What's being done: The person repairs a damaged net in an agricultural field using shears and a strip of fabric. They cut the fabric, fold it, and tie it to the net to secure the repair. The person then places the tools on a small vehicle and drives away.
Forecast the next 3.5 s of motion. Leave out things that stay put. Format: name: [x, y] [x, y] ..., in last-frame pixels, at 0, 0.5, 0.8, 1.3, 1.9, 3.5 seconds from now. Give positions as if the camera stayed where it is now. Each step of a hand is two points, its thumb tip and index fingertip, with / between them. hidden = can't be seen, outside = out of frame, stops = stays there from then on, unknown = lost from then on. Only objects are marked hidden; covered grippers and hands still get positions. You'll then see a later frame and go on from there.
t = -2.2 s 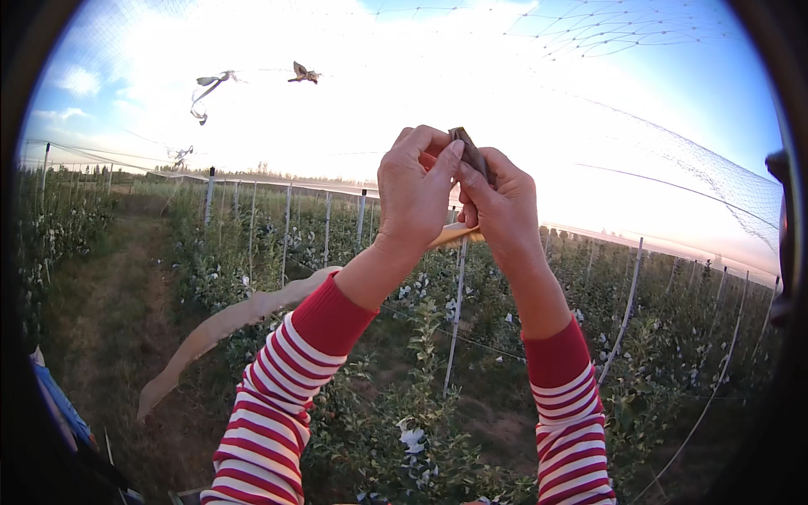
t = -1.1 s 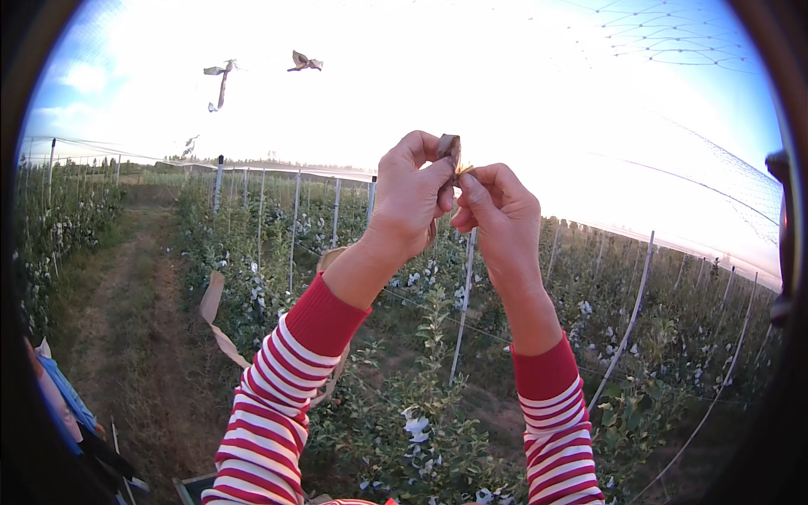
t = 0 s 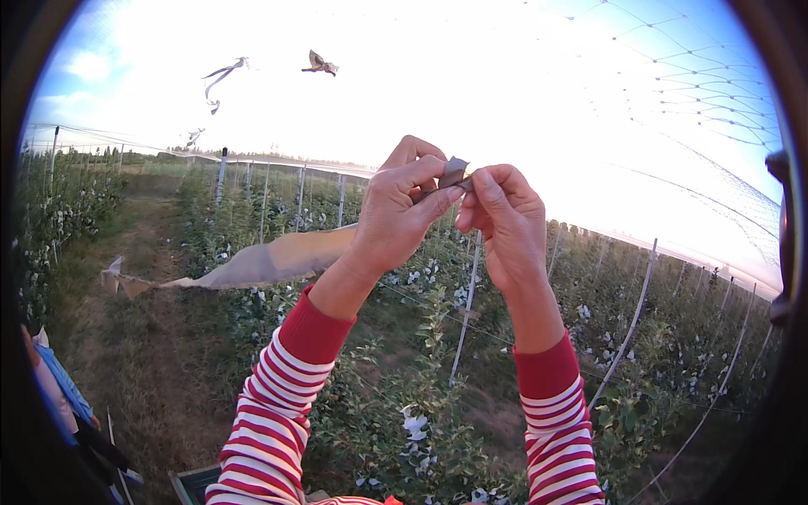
long tan fabric strip: [290, 256] [270, 312] [248, 327] [189, 337] [165, 369] [252, 254]
white mesh orchard net: [465, 170] [428, 169] [439, 181] [433, 187] [439, 159] [466, 100]
left hand: [460, 189]/[463, 175] [421, 175]/[416, 170] [413, 186]/[402, 176] [409, 196]/[409, 193] [424, 173]/[421, 181] [445, 148]/[444, 161]
right hand: [482, 173]/[473, 178] [436, 178]/[434, 182] [427, 196]/[427, 202] [422, 195]/[419, 177] [425, 191]/[435, 190] outside

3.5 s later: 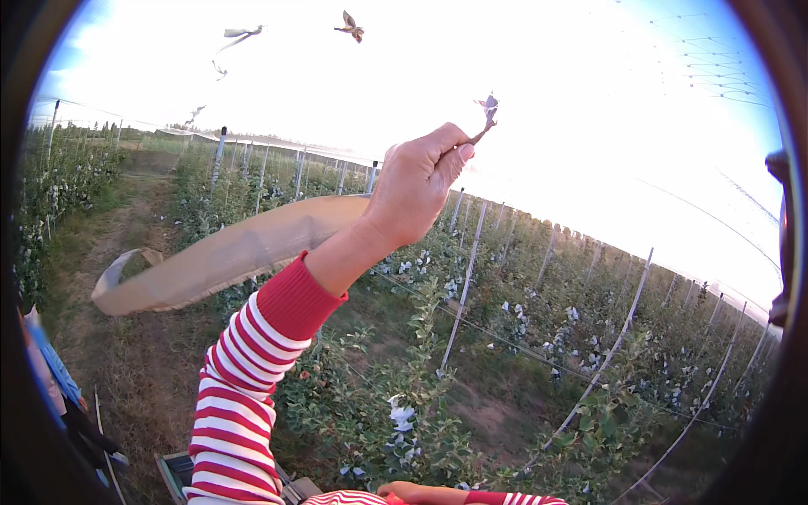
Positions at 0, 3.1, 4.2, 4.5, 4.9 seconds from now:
long tan fabric strip: [265, 240] [462, 272] [510, 282] [526, 263] [540, 275]
white mesh orchard net: [492, 104] [711, 219] [725, 135] [709, 149] [709, 157]
left hand: [469, 148]/[465, 160] [715, 234]/[719, 241] [722, 133]/[724, 139] [699, 146]/[708, 152] [698, 150]/[706, 160]
right hand: [382, 503]/[380, 501] [691, 255]/[681, 236] [747, 131]/[743, 119] [725, 174]/[719, 165] [726, 182]/[721, 168]

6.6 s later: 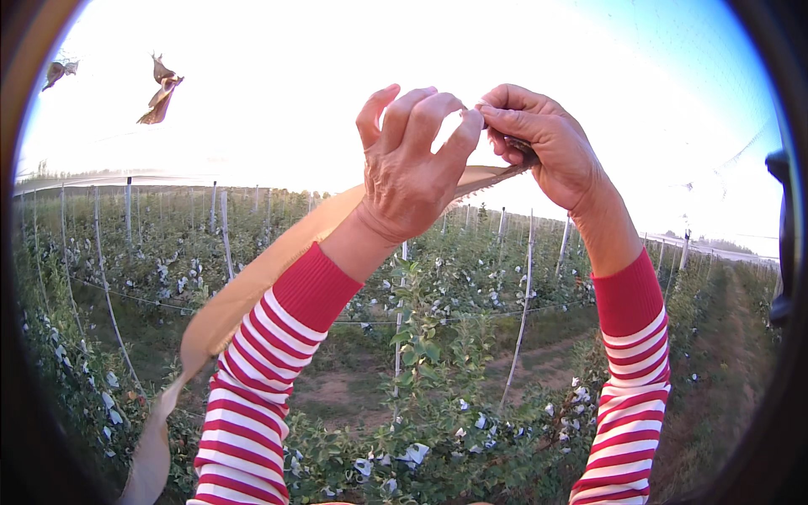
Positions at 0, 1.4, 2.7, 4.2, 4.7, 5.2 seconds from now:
long tan fabric strip: [271, 265] [292, 351] [389, 396] [313, 389] [314, 345] [273, 382]
white mesh orchard net: [470, 111] [447, 223] [428, 234] [439, 215] [453, 218] [442, 224]
left hand: [466, 141]/[474, 118] [432, 263]/[438, 254] [431, 263]/[437, 271] [430, 253]/[459, 233] [468, 261]/[473, 249] [447, 257]/[447, 245]
right hand: [488, 106]/[482, 121] [468, 208]/[476, 201] [468, 268]/[470, 273] [458, 279]/[447, 274] [476, 267]/[475, 266] [462, 248]/[464, 250]

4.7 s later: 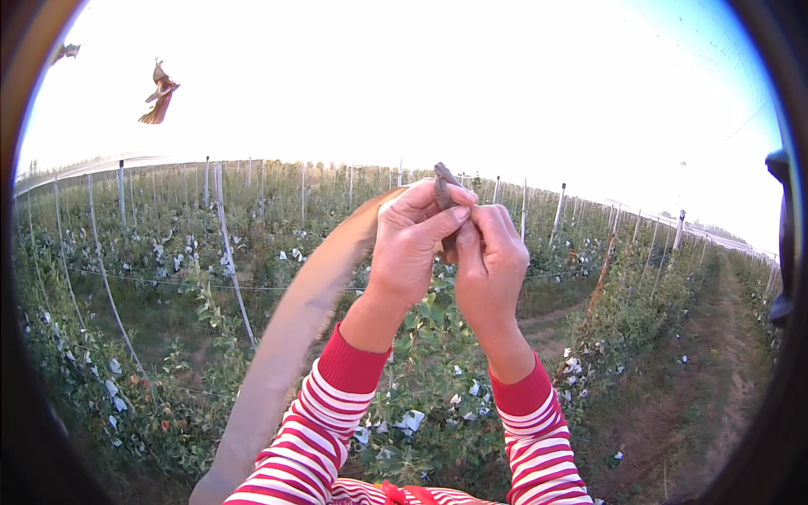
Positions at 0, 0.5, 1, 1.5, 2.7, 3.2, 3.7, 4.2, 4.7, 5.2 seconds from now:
long tan fabric strip: [309, 297] [270, 337] [271, 368] [296, 336] [311, 322] [322, 329] [323, 342] [318, 314] [300, 329] [317, 322]
yellow-handled scissors with red lanyard: hidden hidden hidden hidden hidden hidden hidden [404, 476] [444, 262] [412, 240]
white mesh orchard net: [444, 170] [434, 177] [410, 176] [401, 174] [428, 120] [452, 83] [416, 120] stops
left hand: [460, 212]/[464, 200] [439, 208]/[439, 197] [419, 206]/[418, 204] [388, 190]/[389, 190] [404, 144]/[402, 171] [424, 147]/[413, 177] [384, 171]/[388, 172] [377, 179]/[383, 195] [361, 183]/[370, 201] [362, 206]/[369, 225]
right hand: [467, 218]/[466, 217] [453, 199]/[455, 201] [426, 187]/[411, 192] [410, 194]/[406, 196] [430, 128]/[437, 134] [439, 79]/[438, 89] [352, 483]/[350, 481] [398, 477]/[394, 475] [429, 285]/[426, 254] [387, 259]/[406, 237]

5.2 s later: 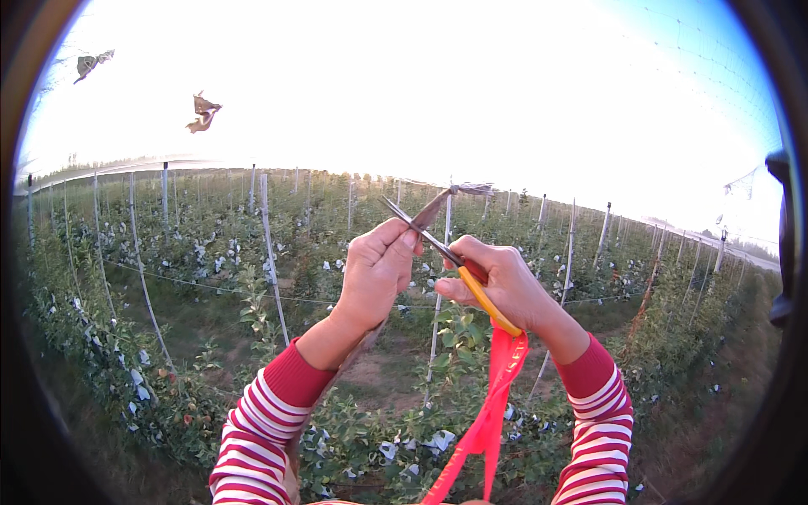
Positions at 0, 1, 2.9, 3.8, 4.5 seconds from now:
long tan fabric strip: [357, 350] [396, 343] [415, 104] [435, 197] [381, 284]
yellow-handled scissors with red lanyard: [462, 269] [474, 286] hidden hidden hidden
white mesh orchard net: [452, 186] [443, 196] [694, 80] [683, 92] [665, 113]
left hand: [412, 232]/[418, 251] [434, 263]/[439, 270] [639, 105]/[643, 100] [672, 108]/[674, 110] [663, 132]/[660, 120]
right hand: [436, 289]/[455, 265] [449, 311]/[475, 283] [713, 75]/[717, 71] [705, 102]/[700, 93] [677, 121]/[678, 117]

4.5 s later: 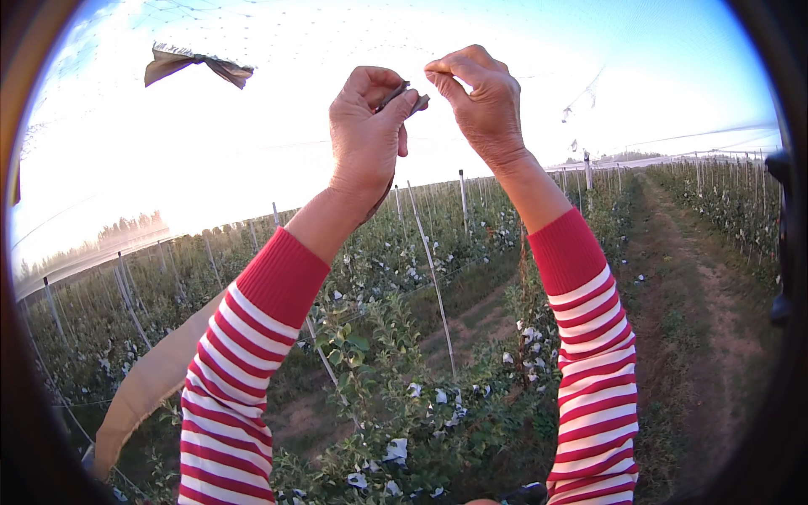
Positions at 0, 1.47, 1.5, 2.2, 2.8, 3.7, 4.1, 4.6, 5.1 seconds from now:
long tan fabric strip: [177, 353] [242, 314] [243, 315] [263, 317] [265, 317] [223, 352] [220, 362] [228, 342] [225, 335]
white mesh orchard net: [427, 73] [405, 101] [406, 102] [404, 92] [409, 86] [388, 160] [378, 161] [400, 164] [382, 147]
left hand: [410, 95]/[404, 85] [429, 102]/[421, 88] [425, 99]/[420, 88] [418, 92]/[421, 83] [440, 83]/[434, 88] [431, 154]/[436, 164] [420, 164]/[420, 173] [388, 112]/[394, 151] [399, 160]/[386, 173]
right hand: [432, 75]/[432, 71] [452, 126]/[437, 99] [450, 127]/[438, 99] [441, 94]/[438, 86] [464, 91]/[461, 93] [428, 222]/[431, 219] [432, 169]/[419, 155] [430, 164]/[426, 153] [461, 126]/[446, 110]

